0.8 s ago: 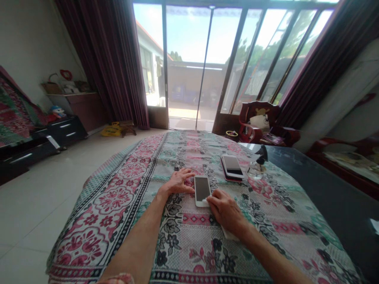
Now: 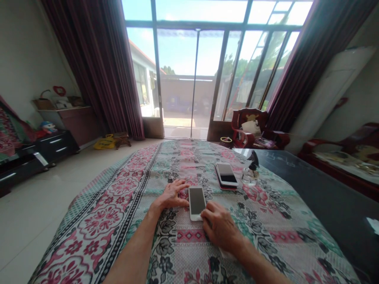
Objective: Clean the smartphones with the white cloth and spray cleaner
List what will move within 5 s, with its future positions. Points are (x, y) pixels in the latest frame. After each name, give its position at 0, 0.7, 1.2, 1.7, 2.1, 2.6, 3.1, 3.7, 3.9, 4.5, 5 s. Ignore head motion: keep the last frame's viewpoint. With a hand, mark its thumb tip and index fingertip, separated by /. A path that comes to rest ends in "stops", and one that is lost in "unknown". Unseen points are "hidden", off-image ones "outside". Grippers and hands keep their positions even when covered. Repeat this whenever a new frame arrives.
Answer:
white cloth: (205, 215) (201, 212) (201, 209) (198, 211) (191, 216) (193, 211) (193, 209) (190, 206) (200, 200) (193, 200) (194, 196)
left hand: (188, 206)/(189, 187) (188, 206)/(189, 186) (188, 206)/(189, 186) (188, 206)/(189, 186) (187, 206)/(189, 187) (187, 206)/(189, 187) (188, 202)/(190, 187) (186, 198)/(190, 187) (186, 196)/(190, 187) (184, 194)/(190, 187) (182, 194)/(190, 187)
right hand: (206, 218)/(204, 222) (205, 213)/(203, 217) (205, 210)/(203, 215) (202, 211)/(200, 215) (196, 215)/(192, 215) (195, 215)/(191, 217) (196, 211)/(191, 211) (197, 206)/(191, 208) (205, 203)/(198, 204) (195, 201)/(192, 204) (198, 196)/(193, 199)

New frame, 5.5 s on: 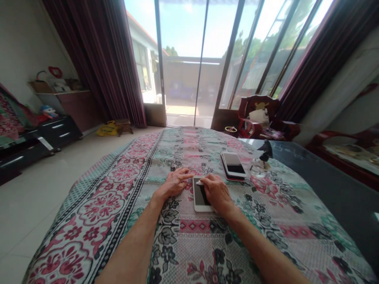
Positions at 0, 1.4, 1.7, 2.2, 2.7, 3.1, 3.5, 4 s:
white smartphone: (201, 193) (202, 193) (202, 194) (203, 198) (196, 187) (198, 183) (196, 182) (194, 178)
white cloth: (200, 182) (204, 176) (205, 176) (211, 187) (217, 199) (218, 200) (218, 201) (216, 203)
left hand: (186, 183)/(194, 177) (186, 183)/(194, 176) (189, 185)/(192, 173) (206, 217)/(197, 185) (195, 198)/(194, 175) (200, 194)/(208, 176) (197, 194)/(205, 170) (195, 189)/(203, 167)
right hand: (204, 184)/(198, 183) (208, 176)/(202, 174) (208, 177)/(202, 173) (210, 181)/(204, 177) (214, 181)/(208, 178) (214, 180)/(209, 177) (214, 180)/(208, 176) (208, 179)/(205, 176)

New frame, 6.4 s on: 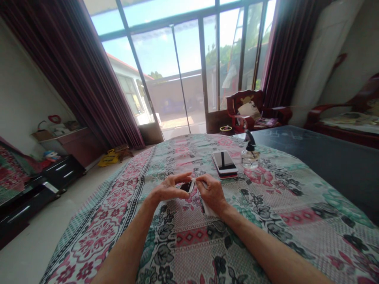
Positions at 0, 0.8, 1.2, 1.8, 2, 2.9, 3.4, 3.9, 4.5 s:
left hand: (187, 197)/(192, 173) (187, 194)/(191, 172) (187, 197)/(192, 174) (187, 196)/(191, 173) (189, 198)/(193, 174) (187, 196)/(191, 173) (187, 194)/(190, 173) (190, 200)/(195, 177) (172, 195)/(182, 176)
right hand: (197, 181)/(195, 183) (196, 183)/(194, 184) (197, 181)/(195, 182) (195, 185)/(193, 186) (198, 181)/(196, 183) (196, 183)/(194, 185) (194, 185)/(192, 187) (203, 175)/(202, 177) (199, 178)/(199, 179)

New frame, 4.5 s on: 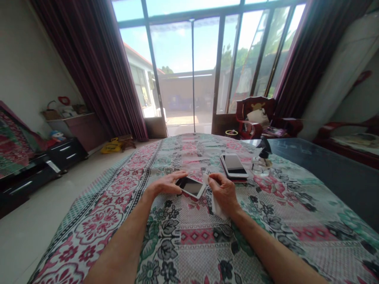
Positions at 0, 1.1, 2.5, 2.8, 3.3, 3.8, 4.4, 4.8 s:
white smartphone: (191, 186) (196, 189) (198, 188) (198, 187) (193, 189) (196, 187) (190, 188) (199, 184)
white cloth: (217, 207) (216, 205) (213, 200) (212, 199) (202, 205) (209, 199) (187, 190) (188, 199)
left hand: (178, 192)/(189, 174) (183, 200)/(188, 186) (188, 201)/(190, 189) (189, 200)/(190, 188) (189, 200)/(190, 188) (184, 197)/(190, 190) (183, 194)/(191, 188) (182, 192)/(190, 190)
right hand: (209, 178)/(208, 179) (210, 185)/(206, 184) (211, 179)/(207, 180) (209, 178)/(206, 179) (194, 186)/(191, 187) (202, 180)/(199, 181) (189, 188)/(186, 189) (192, 195)/(189, 197)

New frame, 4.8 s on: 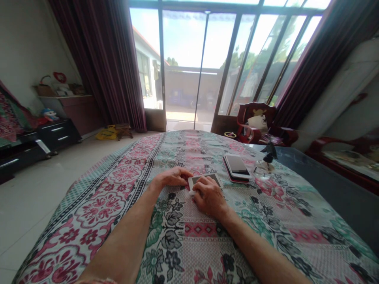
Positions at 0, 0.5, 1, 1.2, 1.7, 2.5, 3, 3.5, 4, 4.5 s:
white cloth: (192, 194) (192, 185) (194, 193) (205, 188) (221, 201) (217, 192) (219, 185) (213, 184) (210, 188) (208, 187)
left hand: (186, 186)/(194, 185) (186, 184)/(195, 184) (190, 182)/(194, 185) (189, 182)/(195, 183) (188, 182)/(194, 180) (200, 195)/(200, 177) (200, 189)/(200, 171) stops
right hand: (197, 191)/(193, 192) (194, 184)/(190, 185) (199, 192)/(196, 193) (210, 188)/(207, 189) (226, 192)/(220, 190) (221, 190)/(218, 188) (221, 178)/(220, 179) (215, 179)/(214, 179) (212, 180)/(210, 182) (211, 182)/(209, 183)

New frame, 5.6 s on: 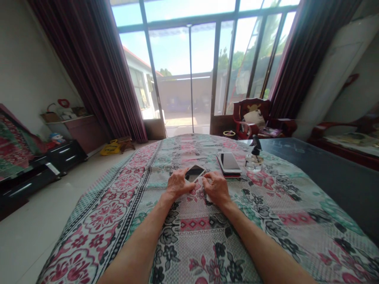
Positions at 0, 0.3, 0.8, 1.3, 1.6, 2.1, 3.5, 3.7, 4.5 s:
white smartphone: (193, 174) (190, 173) (193, 174) (194, 172) (199, 162) (229, 155) (230, 160) (229, 160) (232, 164)
white cloth: (208, 196) (214, 212) stops
left hand: (193, 184)/(190, 169) (191, 183)/(186, 168) (188, 175)/(190, 176) (191, 177)/(191, 173) (194, 168)/(194, 163) (220, 152)/(220, 153) unknown
right hand: (204, 178)/(203, 179) (202, 177)/(202, 184) (200, 182)/(196, 178) (199, 183)/(198, 172) (209, 173)/(205, 164) (241, 159)/(236, 156) (239, 166)/(238, 165) (237, 165)/(236, 164) (239, 163)/(234, 166)

